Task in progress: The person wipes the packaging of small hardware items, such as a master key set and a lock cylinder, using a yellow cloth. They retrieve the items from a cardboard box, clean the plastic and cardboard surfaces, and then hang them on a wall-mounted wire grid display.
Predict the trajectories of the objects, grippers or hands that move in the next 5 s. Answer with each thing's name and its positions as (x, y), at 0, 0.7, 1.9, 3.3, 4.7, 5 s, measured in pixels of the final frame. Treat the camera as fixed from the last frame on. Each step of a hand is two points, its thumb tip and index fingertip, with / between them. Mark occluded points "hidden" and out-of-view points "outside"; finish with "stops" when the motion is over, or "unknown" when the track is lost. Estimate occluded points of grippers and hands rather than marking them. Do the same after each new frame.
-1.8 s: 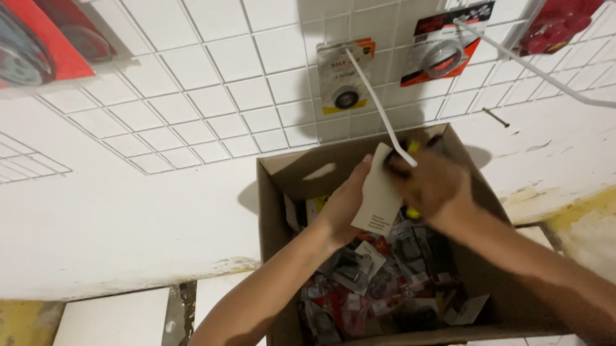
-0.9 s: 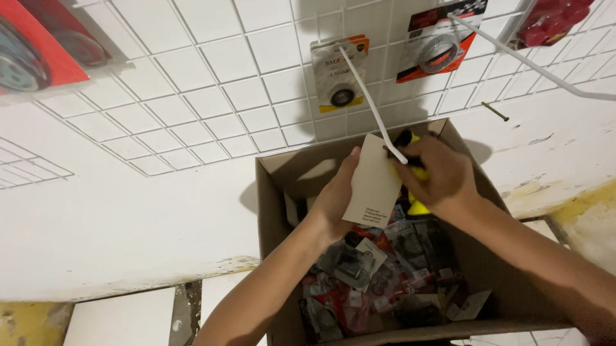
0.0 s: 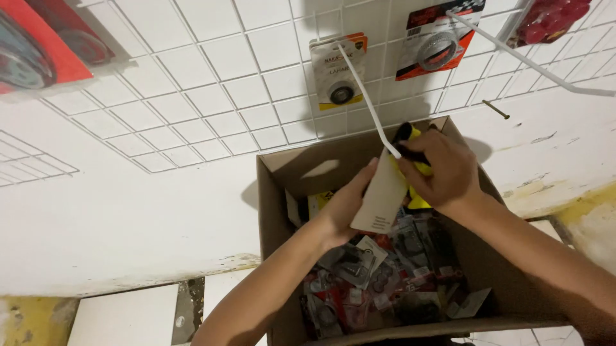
red and black blister pack: (382, 190) (382, 183) (383, 190) (371, 174) (376, 193) (376, 192)
yellow and grey cloth: (414, 165) (394, 192) (407, 177) (413, 183) (407, 172) (399, 184)
left hand: (379, 153)/(399, 176) (369, 146)/(383, 176) (387, 153)/(401, 174) (344, 130)/(358, 141) (369, 160)/(390, 181) (368, 155)/(387, 181)
right hand: (397, 164)/(406, 147) (369, 232)/(367, 222) (388, 182)/(401, 155) (405, 160)/(409, 136) (380, 201)/(366, 199) (364, 230)/(362, 223)

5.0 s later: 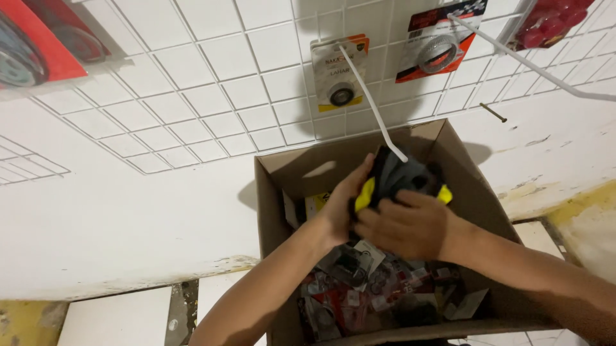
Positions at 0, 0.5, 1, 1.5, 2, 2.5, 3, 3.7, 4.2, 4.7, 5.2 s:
red and black blister pack: (375, 190) (371, 181) (364, 175) (353, 161) (357, 168) (377, 185) (381, 193) (377, 186) (371, 178) (351, 163) (328, 149)
yellow and grey cloth: (399, 183) (402, 162) (412, 158) (392, 190) (386, 181) (398, 178) (418, 155) (408, 156) (405, 160) (406, 270) outside
left hand: (368, 153)/(387, 179) (350, 138)/(385, 158) (336, 124)/(374, 143) (311, 130)/(357, 135) (313, 130)/(358, 136) (359, 146)/(389, 165) (370, 154)/(391, 173) (358, 143)/(384, 161) (356, 141)/(379, 155) (345, 151)/(344, 139) (299, 120)/(281, 113)
right hand: (364, 229)/(361, 222) (392, 190)/(377, 185) (409, 156)/(400, 151) (369, 208)/(351, 203) (398, 185)/(375, 172) (409, 156)/(397, 142) (398, 170)/(382, 161) (405, 158)/(391, 150) (399, 174)/(384, 164) (380, 222)/(353, 208) (384, 198)/(364, 142)

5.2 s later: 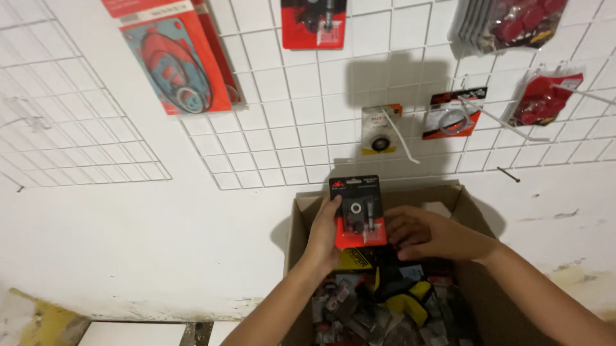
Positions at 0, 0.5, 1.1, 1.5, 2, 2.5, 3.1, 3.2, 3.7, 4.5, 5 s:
red and black blister pack: (358, 211) (354, 159) (319, 19) (321, 26) (319, 37) (321, 41) (320, 45) (316, 43) (316, 43) hidden hidden
yellow and grey cloth: (402, 296) (402, 296) (402, 296) (402, 296) (402, 296) (402, 296) (402, 296) (402, 296) (402, 296) (413, 296) (402, 282)
left hand: (343, 187)/(329, 190) (313, 149)/(338, 133) (277, 11)/outside (281, 10)/outside (286, 23)/outside (291, 40)/(285, 0) (290, 53)/(285, 12) (287, 66)/(279, 28) (360, 175)/(349, 142) (373, 262)/(368, 259) outside/(365, 326)
right hand: (398, 259)/(384, 218) (396, 195)/(393, 153) (354, 54)/outside (355, 54)/outside (345, 58)/(359, 4) (344, 66)/(356, 12) (347, 72)/(361, 22) (353, 76)/(365, 24) (406, 219)/(411, 212) (418, 305)/(424, 289) (418, 285)/(411, 252)

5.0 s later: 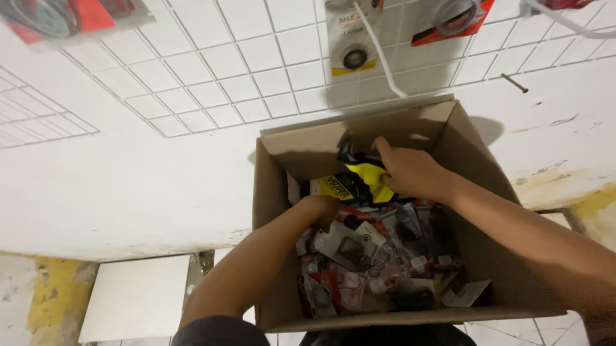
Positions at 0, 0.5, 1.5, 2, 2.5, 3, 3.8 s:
yellow and grey cloth: (369, 174) (400, 128) (412, 108) (380, 117) (357, 131) (382, 108) (364, 130)
grey blister pack with red stripe: (345, 247) (359, 169) (338, 123) (342, 142) (337, 146) (344, 146) (336, 139)
left hand: (323, 234)/(335, 210) (350, 149)/(349, 142) (327, 124)/(351, 117) (320, 109)/(358, 121) (325, 108)/(362, 121) (340, 113)/(364, 121) (332, 105)/(363, 124)
right hand: (387, 173)/(382, 136) (425, 120)/(424, 105) (409, 101)/(423, 67) (374, 134)/(377, 104) (352, 155)/(352, 136) (368, 131)/(365, 105) (371, 156)/(349, 138)

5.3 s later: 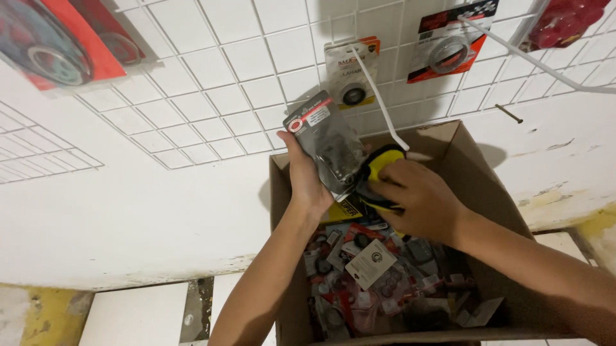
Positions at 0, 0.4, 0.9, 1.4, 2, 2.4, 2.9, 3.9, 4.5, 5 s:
yellow and grey cloth: (382, 178) (384, 178) (377, 195) (380, 182) (366, 188) (370, 190) (383, 170) (403, 153) (398, 185) (393, 173)
grey blister pack with red stripe: (325, 144) (327, 152) (335, 154) (364, 163) (346, 155) (355, 156) (371, 174) (381, 177) (358, 160) (362, 162)
left hand: (278, 129)/(329, 117) (279, 137)/(333, 114) (286, 144)/(342, 122) (326, 132)/(382, 138) (302, 135)/(367, 138) (315, 123)/(376, 134) (332, 129)/(379, 148) (355, 130)/(371, 149) (330, 132)/(374, 146) (371, 151)/(373, 162)
right hand: (373, 199)/(370, 185) (378, 189)/(381, 174) (364, 216)/(371, 202) (374, 208)/(372, 185) (373, 203)/(357, 188) (361, 213)/(358, 189) (379, 192)/(375, 173) (404, 161)/(411, 123) (403, 171)/(393, 142) (415, 145)/(406, 131)

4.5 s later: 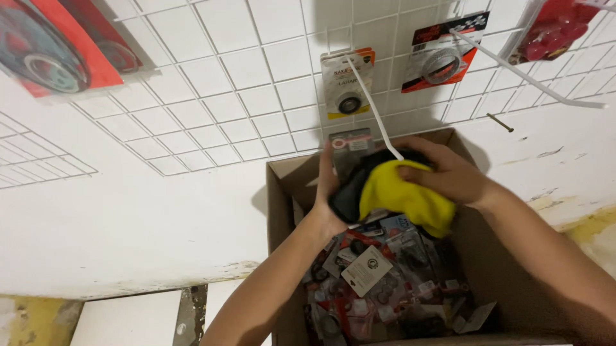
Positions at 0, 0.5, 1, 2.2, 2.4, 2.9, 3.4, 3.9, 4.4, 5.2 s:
yellow and grey cloth: (393, 192) (387, 181) (368, 160) (377, 179) (390, 176) (385, 166) (381, 172) (407, 149) (390, 163) (364, 184)
grey blister pack with red stripe: (353, 168) (356, 170) (332, 165) (352, 165) (363, 171) (360, 183) (344, 177) (360, 192) (367, 188) (369, 192)
left hand: (325, 140)/(369, 154) (365, 159)/(368, 170) (335, 152)/(343, 159) (352, 151)/(374, 163) (385, 178)/(373, 165) (382, 173)/(376, 175) (354, 172)/(353, 166) (332, 149)/(378, 168) (332, 141)/(381, 157) (348, 151)/(375, 165)
right hand: (398, 179)/(387, 150) (409, 153)/(399, 140) (388, 208)/(389, 184) (395, 202)/(414, 127) (405, 178)/(417, 127) (408, 172)/(401, 137) (386, 174)/(394, 137) (409, 166)/(415, 129) (400, 181)/(379, 144) (387, 218)/(356, 198)

